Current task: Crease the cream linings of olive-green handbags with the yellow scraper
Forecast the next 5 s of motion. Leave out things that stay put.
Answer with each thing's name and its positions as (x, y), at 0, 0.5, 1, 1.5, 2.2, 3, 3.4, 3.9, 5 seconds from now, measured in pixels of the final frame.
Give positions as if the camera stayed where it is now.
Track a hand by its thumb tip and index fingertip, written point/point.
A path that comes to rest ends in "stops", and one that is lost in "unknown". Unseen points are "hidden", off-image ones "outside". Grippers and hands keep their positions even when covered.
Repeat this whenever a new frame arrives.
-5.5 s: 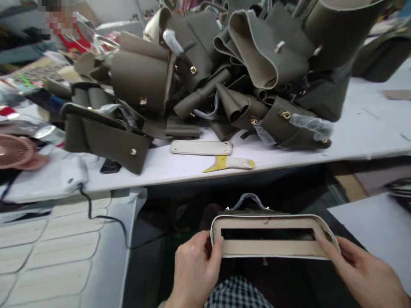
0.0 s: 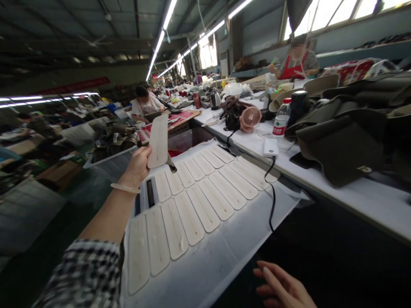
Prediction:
cream lining panel with olive divider: (159, 142) outside hidden hidden hidden hidden hidden hidden hidden
left hand: (160, 145)/(160, 147) outside unknown
right hand: (268, 262)/(258, 260) outside unknown

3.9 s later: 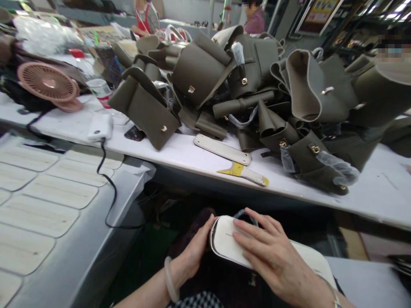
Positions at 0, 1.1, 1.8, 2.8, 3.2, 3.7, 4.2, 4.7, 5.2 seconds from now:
olive-green handbag with wrapped handle: (252, 274) (263, 265) (273, 264) (271, 255) (276, 263) (274, 270) (270, 257) stops
left hand: (214, 215)/(228, 221) (211, 219)/(226, 219) (225, 230)/(227, 217) (232, 228)/(225, 216) (232, 229)/(225, 216) (231, 230)/(224, 214) (227, 233)/(220, 210) (207, 216)/(223, 215) (208, 219)/(223, 221)
right hand: (251, 249)/(233, 235) (242, 253)/(224, 238) (249, 258)/(225, 238) (260, 224)/(259, 236) (291, 210)/(285, 218) (247, 253)/(234, 244) (236, 242)/(228, 230) (230, 251)/(225, 230) (229, 250)/(222, 229)

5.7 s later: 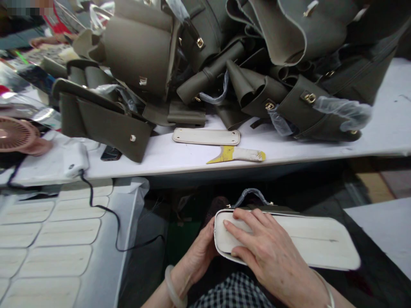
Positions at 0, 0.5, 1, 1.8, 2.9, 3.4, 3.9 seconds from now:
olive-green handbag with wrapped handle: (281, 244) (285, 243) (286, 239) (280, 244) (277, 235) (275, 237) (265, 232)
cream lining panel with olive divider: (285, 240) (289, 240) (288, 237) (282, 246) (279, 236) (276, 238) (277, 234)
left hand: (213, 222)/(228, 216) (219, 225)/(229, 210) (223, 226)/(226, 206) (224, 226)/(222, 201) (324, 257)/(351, 253) (319, 253)/(348, 253) (333, 249)/(340, 252)
right hand: (238, 242)/(224, 226) (239, 242)/(225, 225) (238, 241)/(226, 226) (245, 246)/(241, 216) unknown

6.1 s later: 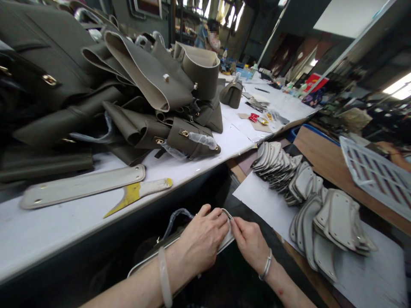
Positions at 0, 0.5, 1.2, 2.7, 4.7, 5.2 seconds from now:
olive-green handbag with wrapped handle: (180, 250) (179, 252) (178, 255) (181, 260) (180, 251) (183, 247)
cream lining panel with olive divider: (184, 252) (183, 254) (184, 257) (184, 261) (189, 255) (189, 251)
left hand: (223, 242)/(228, 232) (224, 238)/(229, 232) (220, 210)/(226, 214) (174, 238)/(184, 221) (207, 223)/(213, 222) (208, 226)/(211, 220)
right hand: (229, 220)/(227, 231) (230, 221)/(224, 226) (230, 213)/(230, 221) (222, 218)/(213, 216) unknown

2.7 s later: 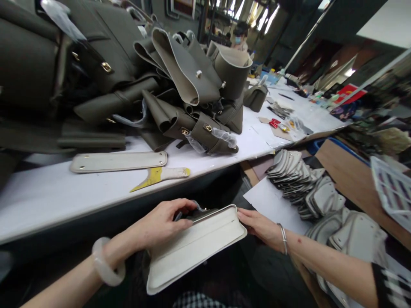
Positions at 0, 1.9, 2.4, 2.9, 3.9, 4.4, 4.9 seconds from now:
olive-green handbag with wrapped handle: (193, 244) (193, 235) (196, 233) (198, 236) (202, 242) (201, 245) (194, 250)
cream lining panel with olive divider: (196, 246) (200, 241) (201, 238) (201, 240) (201, 244) (196, 252) (198, 248)
left hand: (190, 222)/(199, 209) (219, 216)/(225, 216) (220, 219)/(223, 214) unknown

